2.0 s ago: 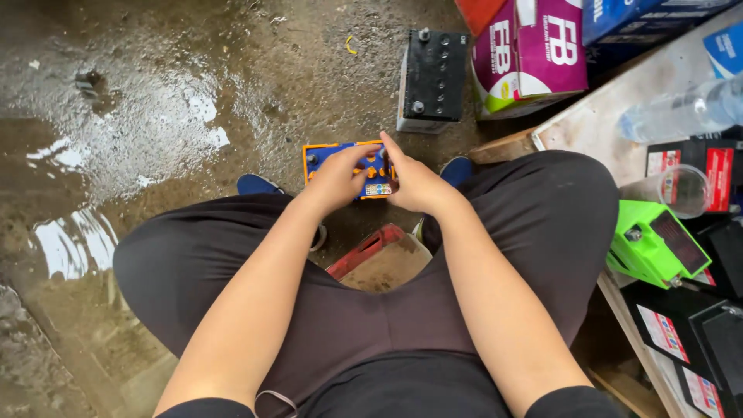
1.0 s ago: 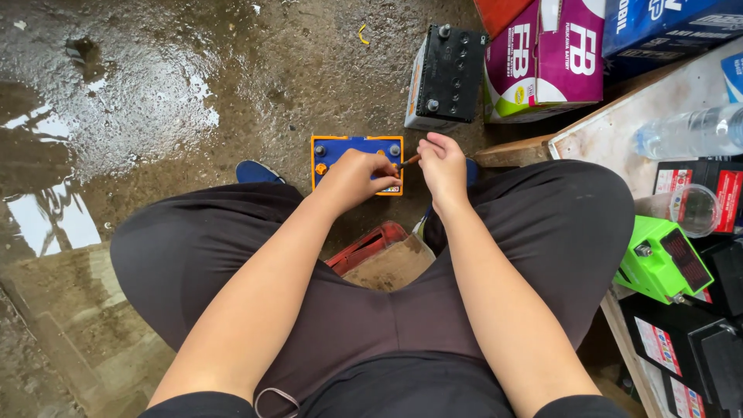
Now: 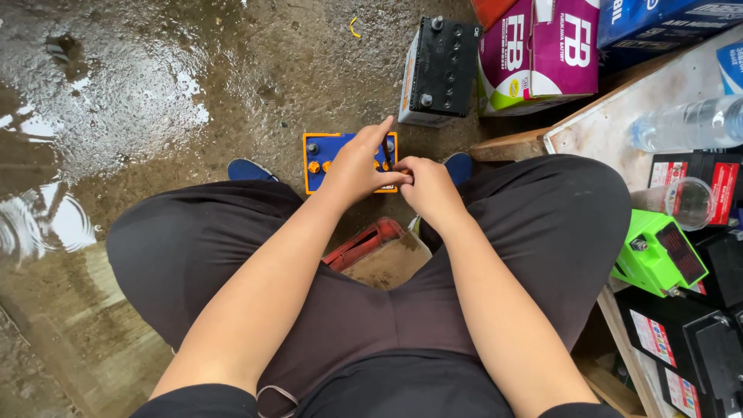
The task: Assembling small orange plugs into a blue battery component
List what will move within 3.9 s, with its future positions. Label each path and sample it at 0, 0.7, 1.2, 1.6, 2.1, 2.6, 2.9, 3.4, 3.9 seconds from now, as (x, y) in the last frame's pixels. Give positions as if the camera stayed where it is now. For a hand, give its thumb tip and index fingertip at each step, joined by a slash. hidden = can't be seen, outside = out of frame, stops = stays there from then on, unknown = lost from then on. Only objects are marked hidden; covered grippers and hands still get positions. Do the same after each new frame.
pliers with red-orange handles: (388, 160) (405, 154) (397, 157) (396, 165) (400, 166) (400, 157) (395, 165) (392, 168) (389, 161)
left hand: (404, 181)/(392, 119) (402, 183)/(404, 162) (408, 192)/(404, 129) (405, 163)/(395, 132) (393, 177)/(393, 167) (401, 192)/(401, 146) (401, 194)/(406, 134) (404, 185)/(393, 129) (408, 176)/(382, 134)
right hand: (406, 186)/(397, 166) (422, 155)/(410, 136) (417, 184)/(403, 137) (400, 184)/(397, 164) (414, 163)/(428, 143) (414, 167)/(400, 138) (415, 172)/(391, 146) (418, 186)/(411, 156) (400, 183)/(397, 163)

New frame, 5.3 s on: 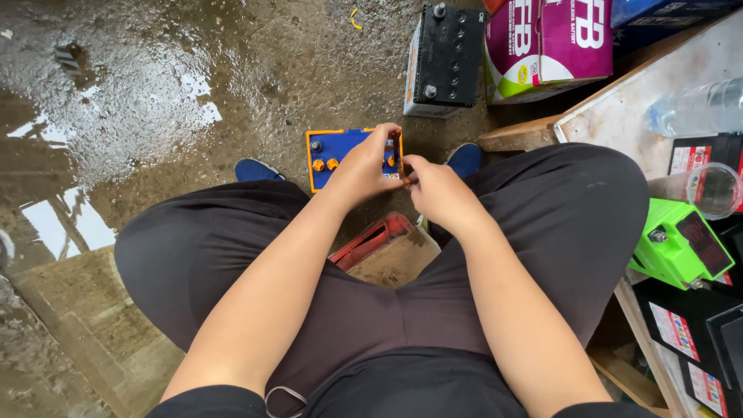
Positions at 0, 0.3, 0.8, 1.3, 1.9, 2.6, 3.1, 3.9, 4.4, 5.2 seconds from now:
pliers with red-orange handles: (398, 160) (398, 158) (412, 154) (405, 147) (397, 138) (417, 21) (424, 51) (408, 53) (413, 62) (385, 131)
orange battery vent plug: (391, 161) (393, 163) (396, 160) (392, 159) (388, 156) (453, 35) (459, 58) (466, 53) stops
left hand: (398, 184)/(397, 130) (397, 186)/(398, 129) (388, 166)/(392, 160) (394, 175)/(395, 168) (409, 178)/(402, 101) (419, 46)/outside (421, 48)/(397, 31) (394, 65)/(364, 47) (391, 96)/(380, 26) (370, 152)/(378, 107)
right hand: (413, 190)/(404, 163) (404, 188)/(404, 177) (433, 154)/(427, 143) (415, 136)/(410, 126) (408, 126)/(404, 115) (507, 47)/(507, 18) (498, 33)/(506, 15) (499, 37)/(509, 17) (426, 76)/(420, 37) (400, 125)/(395, 122)

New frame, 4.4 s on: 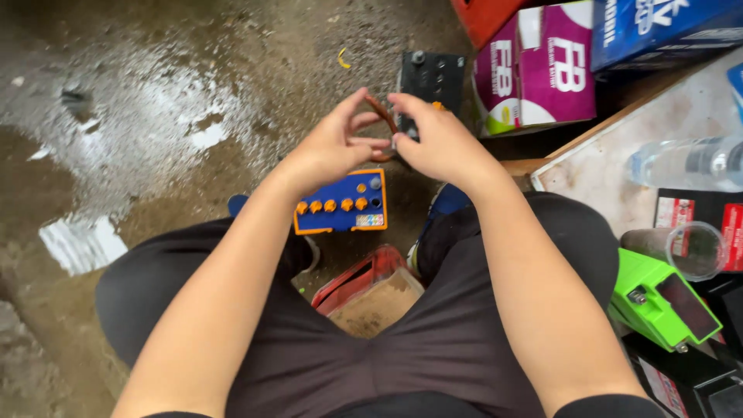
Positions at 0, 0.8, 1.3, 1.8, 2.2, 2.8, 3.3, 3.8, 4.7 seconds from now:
pliers with red-orange handles: (385, 123) (363, 181) (362, 183) (361, 185) (363, 185) (364, 188) (366, 197) (369, 192) (373, 192)
left hand: (365, 155)/(354, 87) (347, 203)/(355, 160) (349, 207)/(364, 176) (348, 213)/(363, 187) (348, 217)/(367, 190) (345, 213)/(362, 180) (351, 209)/(355, 164) (335, 175)/(347, 147) (337, 181)/(358, 163)
right hand: (398, 140)/(392, 100) (378, 175)/(373, 171) (375, 178)/(370, 175) (373, 182)/(367, 180) (375, 184)/(368, 185) (381, 190)/(370, 161) (351, 220)/(383, 151) (351, 208)/(383, 172) (358, 205)/(382, 175)

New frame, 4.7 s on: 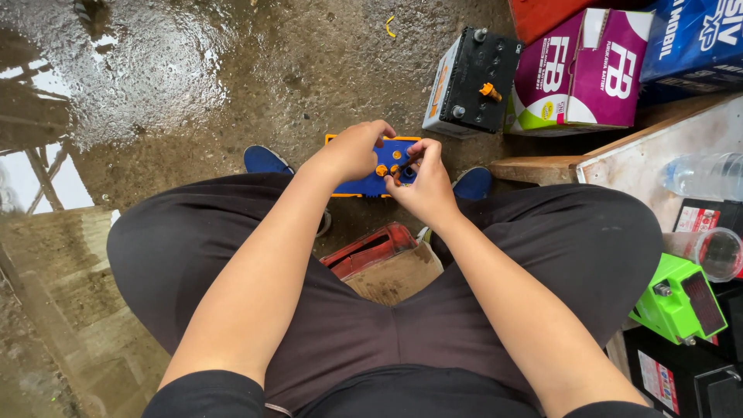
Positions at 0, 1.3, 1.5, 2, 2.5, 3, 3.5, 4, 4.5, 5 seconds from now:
left hand: (368, 151)/(390, 136) (361, 171)/(379, 138) (390, 164)/(403, 132) (396, 153)/(399, 143) (390, 152)/(386, 144) (387, 178)/(390, 170) (398, 192)/(408, 129) (398, 190)/(407, 123) (383, 159)/(394, 149) (401, 191)/(410, 144)
right hand: (387, 180)/(416, 151) (397, 192)/(400, 137) (399, 189)/(405, 125) (398, 189)/(406, 154) (411, 182)/(411, 152) (416, 168)/(416, 155) (421, 171)/(397, 149) (410, 193)/(407, 176) (413, 179)/(411, 170) (417, 175)/(406, 146)

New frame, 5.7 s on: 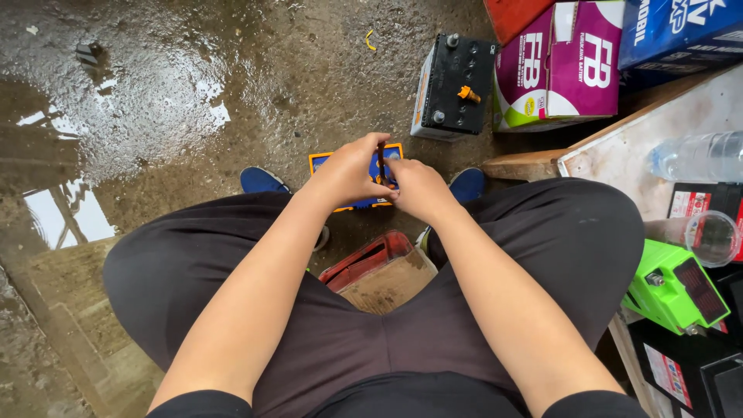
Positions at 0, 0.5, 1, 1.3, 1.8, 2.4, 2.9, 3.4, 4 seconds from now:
left hand: (389, 196)/(384, 138) (374, 162)/(371, 159) (387, 194)/(380, 186) (396, 199)/(394, 134) (384, 177)/(380, 130) (396, 197)/(397, 149) (401, 190)/(387, 135) (380, 182)/(381, 177) (404, 216)/(396, 145)
right hand: (395, 196)/(387, 162) (400, 177)/(403, 166) (404, 172)/(389, 149) (407, 182)/(385, 154) (390, 187)/(390, 178) (400, 168)/(389, 153) (397, 195)/(390, 176) (404, 168)/(405, 153) (409, 176)/(383, 156)

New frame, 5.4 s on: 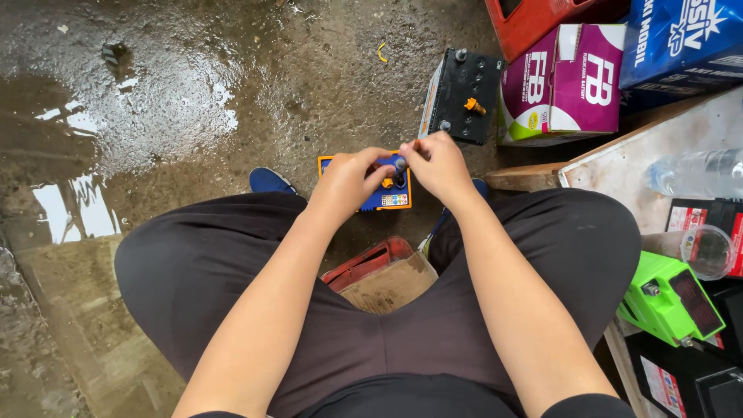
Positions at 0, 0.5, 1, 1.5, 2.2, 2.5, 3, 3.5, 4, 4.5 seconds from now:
pliers with red-orange handles: (401, 156) (336, 107) (365, 121) (400, 111) (421, 124) (415, 120) (430, 115) (432, 128) (445, 156) hidden
orange battery vent plug: (474, 106) (474, 106) (474, 106) (474, 106) (474, 106) (474, 106) (527, 144) (571, 174) (580, 196) (580, 196)
orange battery vent plug: (388, 182) (382, 185) (373, 187) (529, 124) (602, 200) stops
left hand: (384, 171)/(388, 160) (334, 111)/(334, 91) (364, 128)/(363, 108) (392, 115)/(395, 93) (403, 129)/(410, 107) (397, 126)/(404, 103) (405, 127)/(414, 101) (409, 134)/(418, 110) (407, 148)/(423, 114) (309, 161)/(300, 152)
right hand: (406, 151)/(407, 153) (384, 182)/(394, 167) (375, 195)/(374, 188) (519, 143)/(522, 127) (498, 150)/(502, 124) (459, 119)/(461, 102) (444, 116)/(442, 108) (554, 177)/(561, 155) (467, 165)/(490, 110) (389, 157)/(406, 143)

